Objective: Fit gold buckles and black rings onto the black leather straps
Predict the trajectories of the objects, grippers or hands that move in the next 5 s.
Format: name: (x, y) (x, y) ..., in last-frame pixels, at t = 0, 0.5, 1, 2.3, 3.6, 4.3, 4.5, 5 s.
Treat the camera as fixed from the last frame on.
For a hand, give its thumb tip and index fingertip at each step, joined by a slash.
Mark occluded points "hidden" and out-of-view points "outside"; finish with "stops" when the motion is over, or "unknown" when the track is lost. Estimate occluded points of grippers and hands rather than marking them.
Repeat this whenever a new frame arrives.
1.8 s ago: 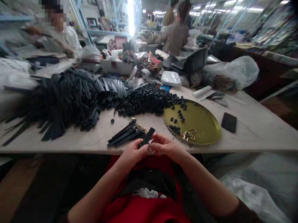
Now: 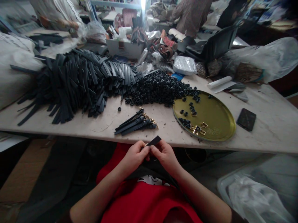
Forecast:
black leather strap: (153, 142) (152, 145) (152, 145) (145, 119) (148, 134) (146, 135) (147, 141) (147, 151)
gold buckle: (147, 145) (147, 147) (147, 146) hidden (142, 134) (153, 130) (153, 135) hidden
left hand: (150, 146)/(148, 152) (149, 149)/(147, 155) (149, 149)/(146, 155) (146, 119)/(146, 123) (144, 135)/(141, 131) (146, 138)/(148, 131) (148, 144)/(150, 136) (149, 156)/(152, 147)
right hand: (151, 147)/(151, 147) (148, 155)/(148, 149) (151, 152)/(151, 148) (158, 105)/(158, 108) (151, 129)/(147, 132) (149, 131)/(152, 129) (150, 137)/(150, 136) (151, 151)/(148, 152)

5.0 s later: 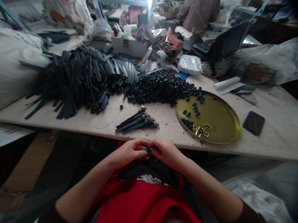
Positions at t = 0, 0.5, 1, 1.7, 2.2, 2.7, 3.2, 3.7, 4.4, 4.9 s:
bunch of black straps with gold buckles: (137, 121) (137, 121) (137, 118) (106, 128) outside hidden hidden hidden hidden hidden
left hand: (148, 155)/(152, 146) (147, 149)/(147, 156) (131, 124)/(134, 116) (96, 134)/(98, 127) outside outside (89, 95)/(85, 94) unknown
right hand: (151, 151)/(148, 151) (147, 149)/(143, 145) (143, 119)/(144, 112) (147, 122)/(149, 117) unknown

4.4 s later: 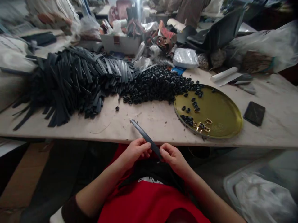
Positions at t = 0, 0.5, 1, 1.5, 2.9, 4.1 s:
black leather strap: (146, 139) (147, 140) (102, 136) (105, 143) (153, 134) (158, 151)
small black ring: (117, 108) (117, 108) (117, 108) (124, 112) hidden hidden
left hand: (151, 145)/(150, 148) (142, 142)/(145, 140) (105, 125)/(109, 125) (109, 131)/(113, 129) (151, 138)/(149, 138) (157, 155)/(153, 159)
right hand: (159, 150)/(161, 156) (157, 139)/(158, 144) (120, 110)/(119, 110) (121, 113)/(120, 112) (164, 140)/(164, 128) (191, 120)/(191, 117)

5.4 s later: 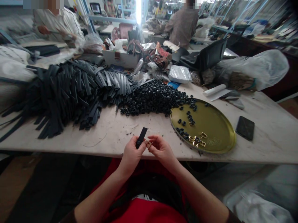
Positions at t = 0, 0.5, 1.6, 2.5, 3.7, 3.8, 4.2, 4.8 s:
black leather strap: (141, 138) (143, 154) (149, 150) (157, 160) (151, 158) (151, 163) (149, 162) (147, 156)
gold buckle: (149, 144) (152, 146) (145, 153) hidden hidden hidden hidden (142, 156)
left hand: (146, 141)/(144, 142) (140, 156)/(142, 162) (147, 155)/(145, 161) (154, 162)/(151, 162) (150, 161)/(150, 165) (152, 165)/(151, 169) (150, 165)/(152, 169) (143, 159)/(142, 153)
right hand: (149, 146)/(149, 139) (154, 147)/(155, 143) (151, 149)/(149, 153) (167, 156)/(163, 153) (158, 156)/(158, 152) (158, 162)/(157, 157) (155, 161)/(153, 158) (152, 151)/(147, 156)

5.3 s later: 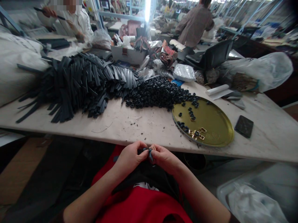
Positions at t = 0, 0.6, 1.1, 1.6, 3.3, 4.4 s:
black leather strap: (148, 152) (149, 157) (148, 152) (149, 147) hidden (128, 128)
gold buckle: (150, 152) (154, 152) (157, 151) (160, 145) hidden hidden
left hand: (149, 151)/(147, 150) (150, 159)/(150, 154) (148, 153)/(151, 148) (148, 149)/(145, 156) unknown
right hand: (152, 151)/(153, 152) (150, 157)/(149, 157) (150, 151)/(148, 151) (153, 147)/(150, 146) (187, 122)/(188, 119) (170, 139)/(169, 136)

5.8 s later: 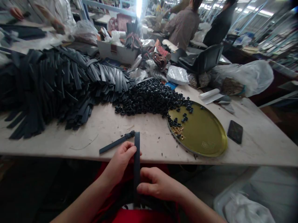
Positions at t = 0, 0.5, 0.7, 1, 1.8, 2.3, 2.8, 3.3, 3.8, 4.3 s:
black leather strap: (137, 167) (127, 161) (123, 164) (123, 169) (132, 158) (133, 153) (137, 151) (142, 168) (140, 157) (146, 154)
small black ring: hidden hidden hidden hidden hidden (155, 117) (146, 145) (146, 168) hidden hidden
left hand: (138, 148)/(135, 151) (141, 142)/(136, 143) (136, 143)/(133, 145) (134, 146)/(134, 147) (133, 164)/(135, 160) (133, 156)/(132, 159) (137, 154)/(136, 160) (146, 173)/(144, 161) (141, 160)/(139, 166) (147, 156)/(144, 162)
right hand: (138, 187)/(136, 185) (161, 117)/(164, 117) (163, 117)/(165, 117) (162, 119)/(163, 120) (169, 119)/(167, 118) (155, 118)/(154, 118) (147, 145)/(146, 145) (145, 171)/(144, 166) (187, 134)/(185, 133) (179, 129)/(182, 131)

